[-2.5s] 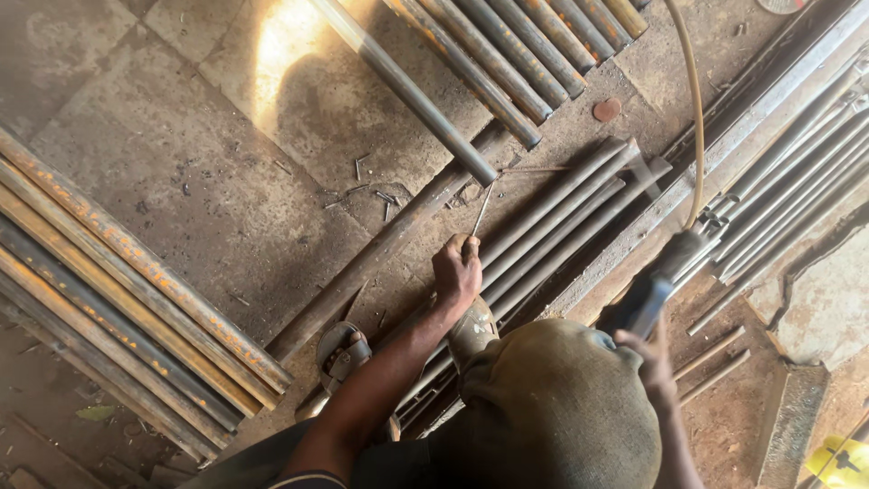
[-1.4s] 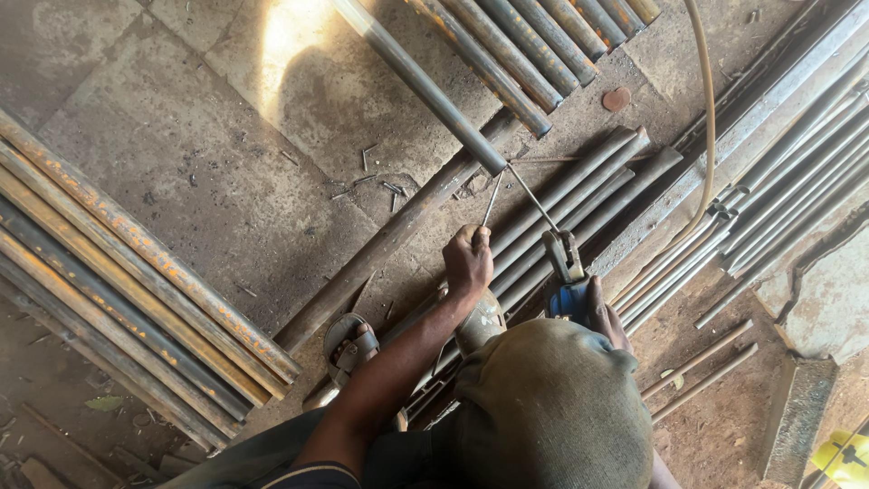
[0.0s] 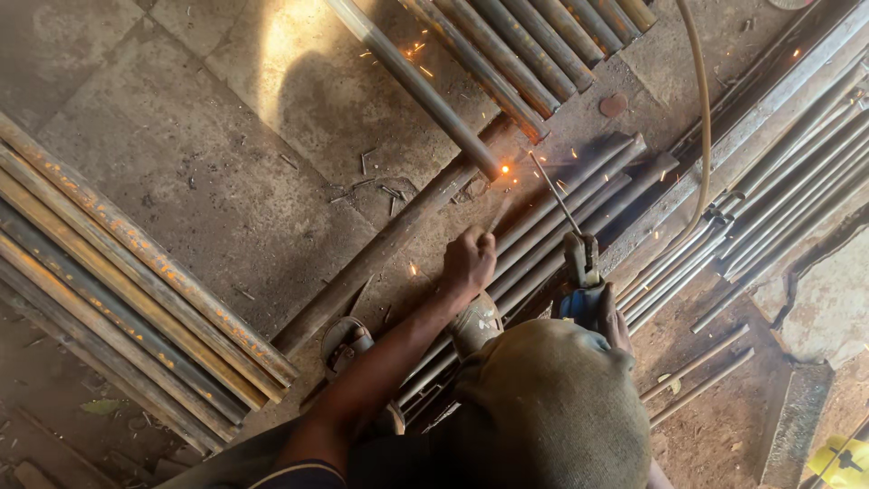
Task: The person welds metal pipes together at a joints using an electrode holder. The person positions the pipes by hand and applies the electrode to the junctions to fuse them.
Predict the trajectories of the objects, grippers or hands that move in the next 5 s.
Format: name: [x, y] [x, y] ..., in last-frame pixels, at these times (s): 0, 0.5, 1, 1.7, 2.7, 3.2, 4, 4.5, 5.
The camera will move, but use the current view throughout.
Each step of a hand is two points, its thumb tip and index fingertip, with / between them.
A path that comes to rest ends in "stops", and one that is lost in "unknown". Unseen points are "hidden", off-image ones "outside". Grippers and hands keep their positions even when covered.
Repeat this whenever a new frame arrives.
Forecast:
blue electrode holder: [582, 283] [593, 287] [576, 282] [568, 278] [613, 275] [562, 273] [561, 230] stops
thin welding filler rod: [497, 217] [422, 148] [436, 131] [432, 131] [429, 134] [432, 117] [154, 159] [133, 165] [117, 171]
gray steel pipe: [415, 88] [411, 87] [440, 77] [434, 73] [424, 81] [442, 75] [376, 88] stops
left hand: [487, 228]/[487, 235] [432, 108]/[431, 111] [465, 69]/[436, 86] [465, 70]/[440, 95] [447, 69]/[431, 92] [465, 51]/[427, 71] [163, 63]/[130, 64] unknown
right hand: [579, 315]/[596, 290] [581, 314]/[602, 288] [582, 313]/[605, 287] [578, 311]/[608, 283] [583, 286]/[632, 277] [564, 266]/[581, 263] [560, 119]/[578, 116] [517, 198]/[521, 179] [463, 250]/[456, 231]

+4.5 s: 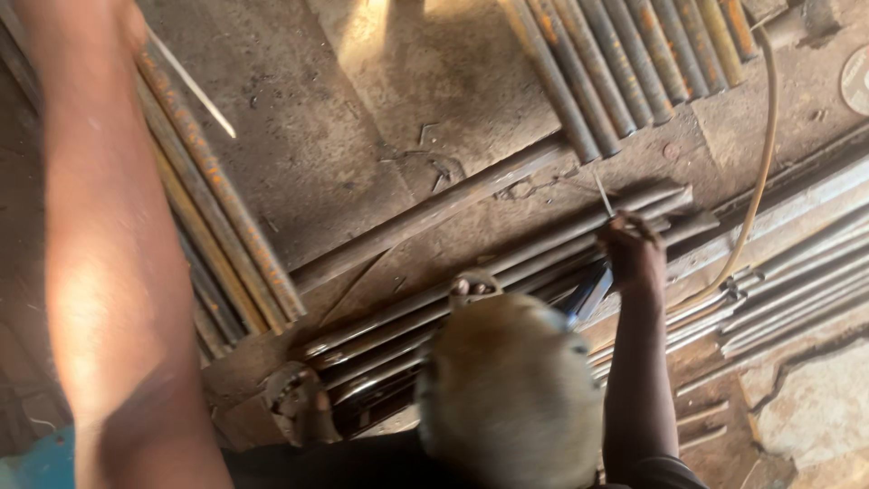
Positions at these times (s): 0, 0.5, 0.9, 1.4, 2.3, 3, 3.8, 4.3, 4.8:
blue electrode holder: [595, 288] [595, 288] [595, 288] [595, 288] [595, 288] [595, 288] [595, 288] [595, 288] [663, 272]
thin welding filler rod: [278, 69] [259, 68] [246, 67] [215, 198] [366, 149] [482, 137] [504, 208] [527, 229] [520, 245]
rusty steel pipe: [217, 177] [217, 177] [217, 177] [294, 147] [485, 85] [594, 99] [596, 77] [597, 68] [597, 76]
right hand: [602, 231]/[614, 214] [527, 259]/[526, 239] [496, 258]/[490, 238] [494, 215]/[491, 196] [526, 245]/[534, 231] [549, 210]/[564, 202] [555, 193]/[569, 183] [554, 194]/[566, 185] [602, 281]/[615, 290]

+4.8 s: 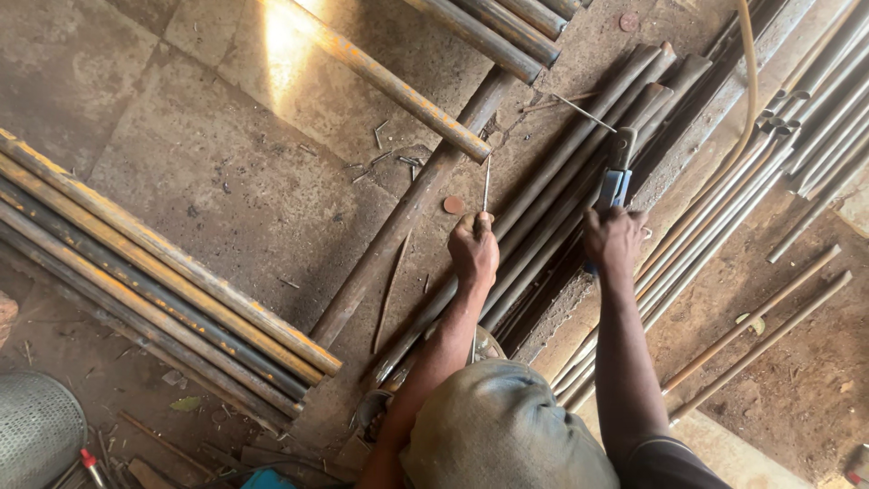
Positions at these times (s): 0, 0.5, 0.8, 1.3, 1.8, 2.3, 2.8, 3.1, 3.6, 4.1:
blue electrode holder: [611, 197] [635, 293] [569, 286] [549, 278] [549, 277] [550, 277] [557, 285] [556, 275] [559, 274] [578, 275]
thin welding filler rod: [482, 231] [489, 227] [493, 228] [493, 228] [495, 227] stops
left hand: [483, 214]/[491, 217] [488, 214]/[496, 217] [491, 212]/[499, 215] [492, 212]/[500, 217] [493, 212]/[502, 217] [494, 213]/[504, 218] [498, 210]/[505, 218] [498, 208]/[509, 219] [503, 217]/[500, 219] [497, 205]/[504, 217]
right hand: [589, 212]/[609, 212] [615, 317]/[634, 263] [528, 334]/[600, 272] [521, 327]/[582, 264] [521, 325]/[582, 263] [522, 324]/[582, 264] [526, 319]/[585, 263] [528, 320]/[592, 259] [528, 317]/[592, 249] [529, 314]/[611, 261]

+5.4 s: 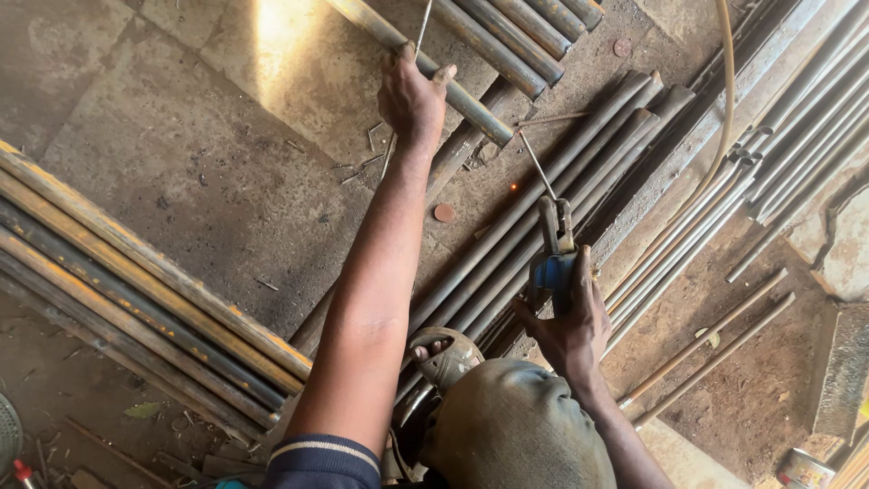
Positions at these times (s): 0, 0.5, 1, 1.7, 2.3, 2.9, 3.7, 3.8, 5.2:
blue electrode holder: [557, 261] [552, 261] [554, 262] [581, 248] [564, 216] stops
thin welding filler rod: [409, 84] [410, 82] [411, 81] [408, 89] [464, 59] [198, 302] [278, 235] [289, 214] [398, 211]
rusty steel pipe: [424, 68] [426, 69] [426, 68] [423, 72] [474, 68] [425, 82] stops
rusty steel pipe: [156, 258] [156, 258] [156, 258] [156, 258] [156, 258] [121, 215] [227, 169] [255, 159] [361, 110]
left hand: [450, 68]/[405, 47] [452, 67]/[407, 46] [453, 67]/[411, 42] [451, 69]/[408, 44] [468, 68]/[460, 70] [212, 248]/[169, 273] [305, 194]/[285, 197] [311, 178]/[277, 162] [402, 223]/[393, 211]
right hand: [516, 306]/[589, 252] [513, 306]/[584, 250] [513, 301]/[566, 247] [536, 271]/[616, 229] [501, 222]/[502, 210] [443, 209]/[438, 204] [457, 248]/[460, 245] [465, 240]/[464, 231] [455, 200]/[466, 182]

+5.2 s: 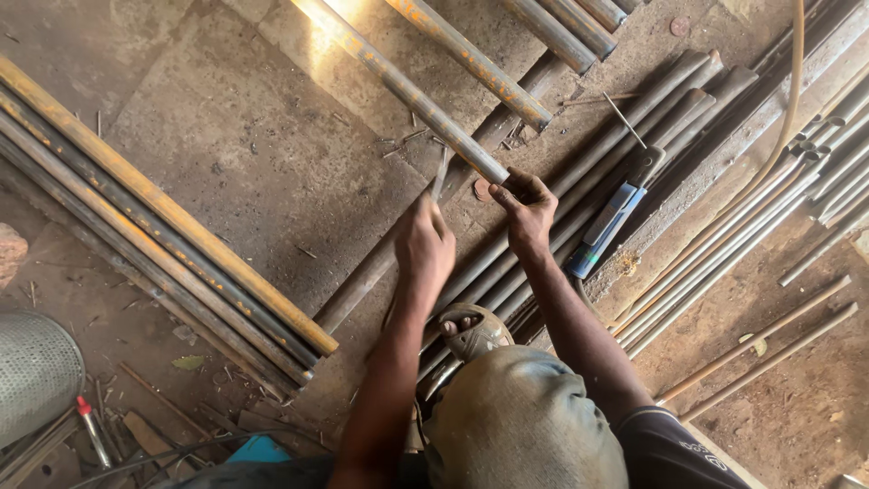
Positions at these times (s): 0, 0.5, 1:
thin welding filler rod: [434, 197] [481, 231] [488, 225]
left hand: [438, 209]/[430, 196] [481, 236]/[480, 238] [486, 236]/[491, 240]
right hand: [494, 188]/[508, 171] [497, 188]/[509, 172] [591, 212]/[615, 216]

